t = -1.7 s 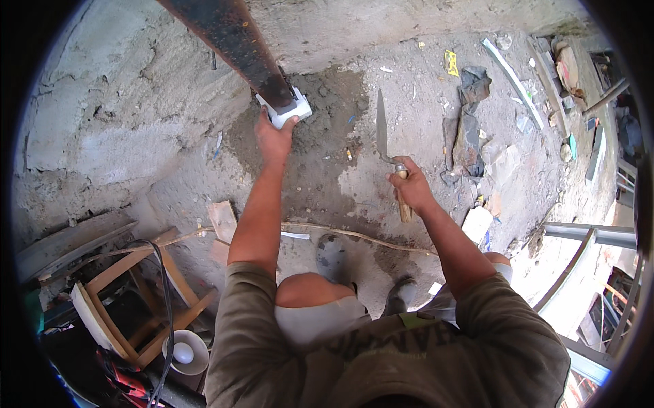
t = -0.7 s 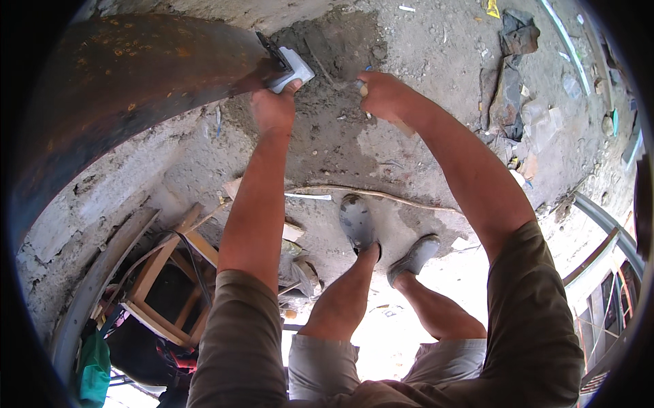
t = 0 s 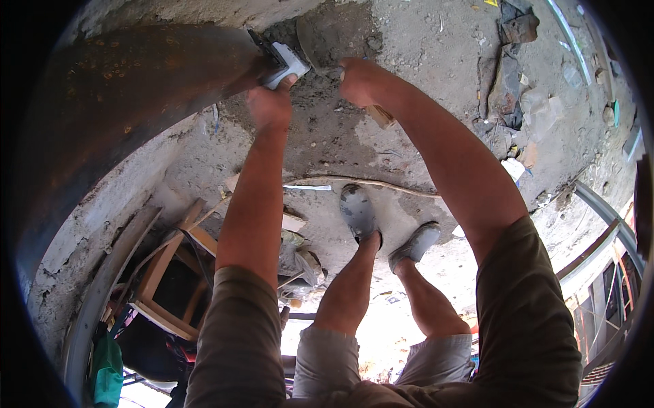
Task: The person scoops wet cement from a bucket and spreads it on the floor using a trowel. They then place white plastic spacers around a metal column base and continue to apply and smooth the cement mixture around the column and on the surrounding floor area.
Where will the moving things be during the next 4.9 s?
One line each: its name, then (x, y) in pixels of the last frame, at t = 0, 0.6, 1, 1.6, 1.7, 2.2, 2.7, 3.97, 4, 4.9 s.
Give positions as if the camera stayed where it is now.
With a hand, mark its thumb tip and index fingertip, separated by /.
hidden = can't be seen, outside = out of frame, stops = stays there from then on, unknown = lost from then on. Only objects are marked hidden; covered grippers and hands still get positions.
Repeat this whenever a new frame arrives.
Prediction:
metal trowel with wooden handle: (325, 70) (352, 85) (345, 120) (360, 152) (384, 172) (421, 249) (483, 343) (409, 374) (410, 374) (443, 305)
white L-shaped plastic spacer: (290, 64) (296, 63) (288, 68) (292, 68) (289, 67) (279, 76) (279, 76) hidden hidden hidden
left hand: (295, 76)/(268, 71) (293, 77)/(266, 71) (291, 74)/(267, 69) (294, 80)/(265, 66) (292, 81)/(264, 68) (294, 145)/(249, 125) (346, 346)/(344, 336) (478, 357)/(487, 343) (480, 358)/(488, 345) (457, 365)/(462, 358)
right hand: (353, 88)/(346, 64) (368, 110)/(366, 90) (375, 141)/(369, 111) (393, 180)/(391, 155) (405, 198)/(408, 177) (439, 285)/(444, 266) (482, 361)/(486, 355) (399, 378)/(398, 376) (402, 378)/(400, 375) (436, 312)/(433, 308)

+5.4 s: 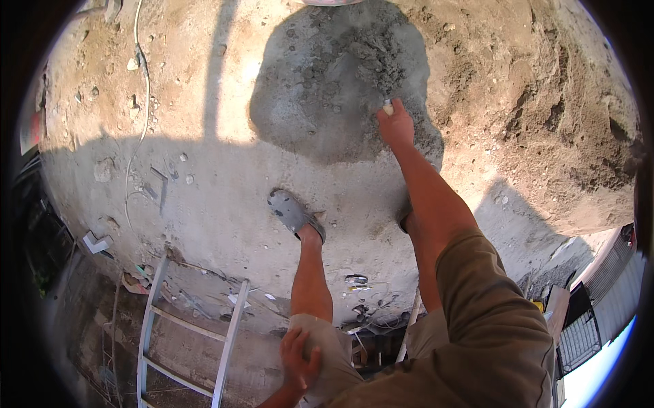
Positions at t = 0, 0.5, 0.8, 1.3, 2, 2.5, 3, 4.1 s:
metal trowel with wooden handle: (384, 90) (402, 4) (418, 9) (381, 77) outside (336, 161) (378, 62) outside
orange bucket with yellow handle: (333, 2) (333, 2) (333, 2) (333, 2) (333, 2) (333, 2) (333, 2) outside
left hand: (316, 349)/(307, 334) (311, 342)/(301, 328) (308, 342)/(299, 328) (301, 350)/(294, 335) (299, 335)/(291, 320) (298, 334)/(289, 320) (329, 340)/(317, 326) outside
right hand: (380, 109)/(392, 99) (404, 54)/(415, 37) (410, 57)/(423, 48) (373, 91)/(378, 89) (411, 53)/(426, 44) (355, 174)/(362, 165) (384, 76)/(393, 71) (408, 18)/(410, 1)

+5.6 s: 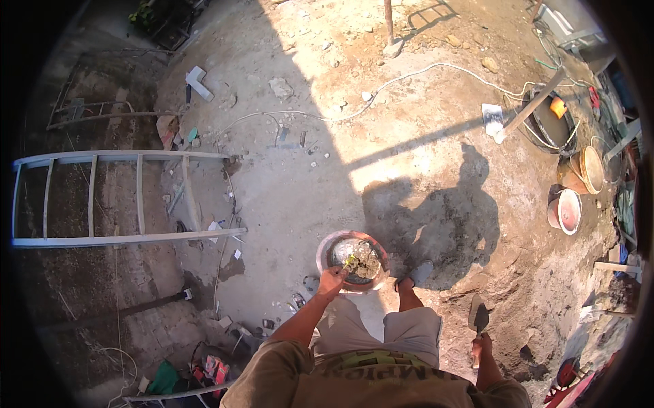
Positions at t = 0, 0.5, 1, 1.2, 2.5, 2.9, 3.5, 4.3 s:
metal trowel with wooden handle: (478, 323) (381, 241) (260, 241) (234, 244) (194, 265) (202, 274) (178, 270) (181, 287)
orange bucket with yellow handle: (353, 261) (256, 311) (210, 318) (197, 306) (194, 266) stops
left hand: (352, 269)/(350, 274) (256, 313)/(263, 317) (205, 319)/(211, 320) (196, 309)/(200, 310) (199, 284)/(202, 284) (204, 287)/(210, 287) (196, 310)/(201, 312) (190, 326)/(191, 326)
right hand: (480, 339)/(482, 338) (396, 261)/(400, 256) (268, 249)/(270, 238) (239, 251)/(241, 242) (195, 268)/(198, 265) (201, 276)/(205, 272) (180, 281)/(180, 276) (182, 286)/(184, 281)

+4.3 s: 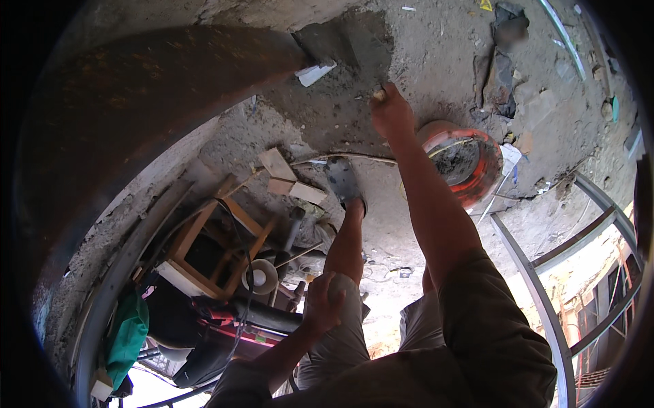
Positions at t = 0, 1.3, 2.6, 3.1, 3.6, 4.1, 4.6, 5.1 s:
metal trowel with wooden handle: (358, 80) (362, 93) (462, 173) (430, 219) (333, 123) (316, 110) (418, 199) (463, 162)
left hand: (343, 293)/(332, 272) (351, 292)/(341, 274) (385, 303)/(374, 289) (382, 304)/(372, 291) (373, 309)/(361, 294) (369, 309)/(359, 295) (371, 308)/(360, 293) (374, 305)/(364, 290)
right hand: (375, 101)/(385, 88) (366, 122)/(372, 106) (469, 196)/(472, 183) (454, 252)/(456, 234) (332, 129)/(335, 127) (312, 110)/(317, 110) (434, 234)/(439, 216) (465, 181)/(471, 173)

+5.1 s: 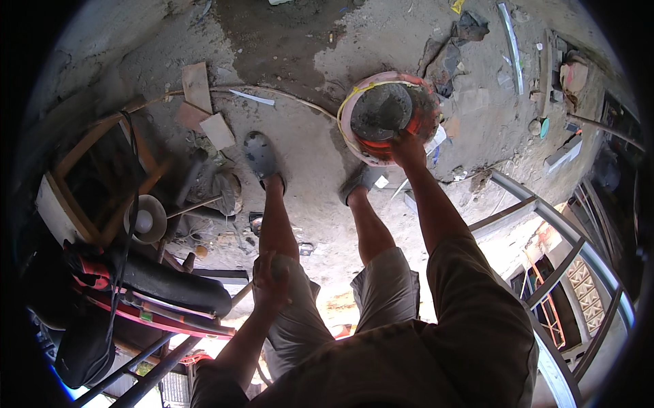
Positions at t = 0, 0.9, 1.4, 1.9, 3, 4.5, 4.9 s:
metal trowel with wooden handle: (393, 122) (392, 138) (319, 39) (317, 26) (348, 17) (395, 131) (412, 142)
right hand: (394, 140)/(399, 136) (418, 165)/(418, 152) (324, 44)/(328, 43) (316, 26)/(322, 35) (353, 18)/(360, 21) (404, 148)/(406, 139) (437, 171)/(436, 158)

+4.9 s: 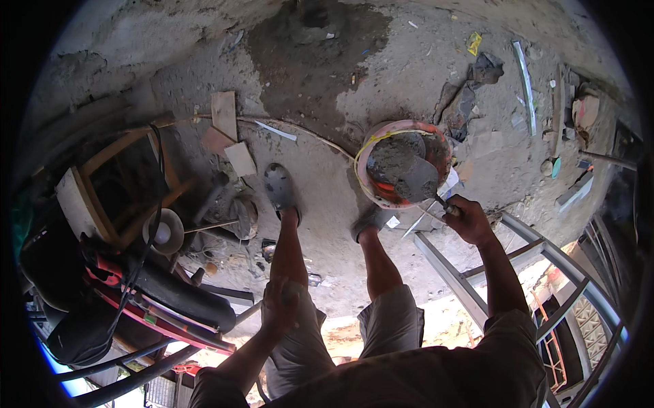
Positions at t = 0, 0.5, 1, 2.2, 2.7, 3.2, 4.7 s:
metal trowel with wooden handle: (424, 188) (379, 76) (323, 104) (347, 42) (347, 30) (343, 40) (384, 179)
left hand: (295, 296)/(285, 277) (295, 300)/(283, 280) (282, 295)/(271, 276) (272, 292)/(264, 274) (274, 292)/(266, 273) (277, 291)/(268, 273) (283, 293)/(275, 276)
right hand: (445, 217)/(446, 204) (392, 81)/(396, 83) (330, 98)/(325, 102) (354, 43)/(346, 53) (349, 32)/(341, 42) (346, 41)/(338, 52) (386, 195)/(391, 186)

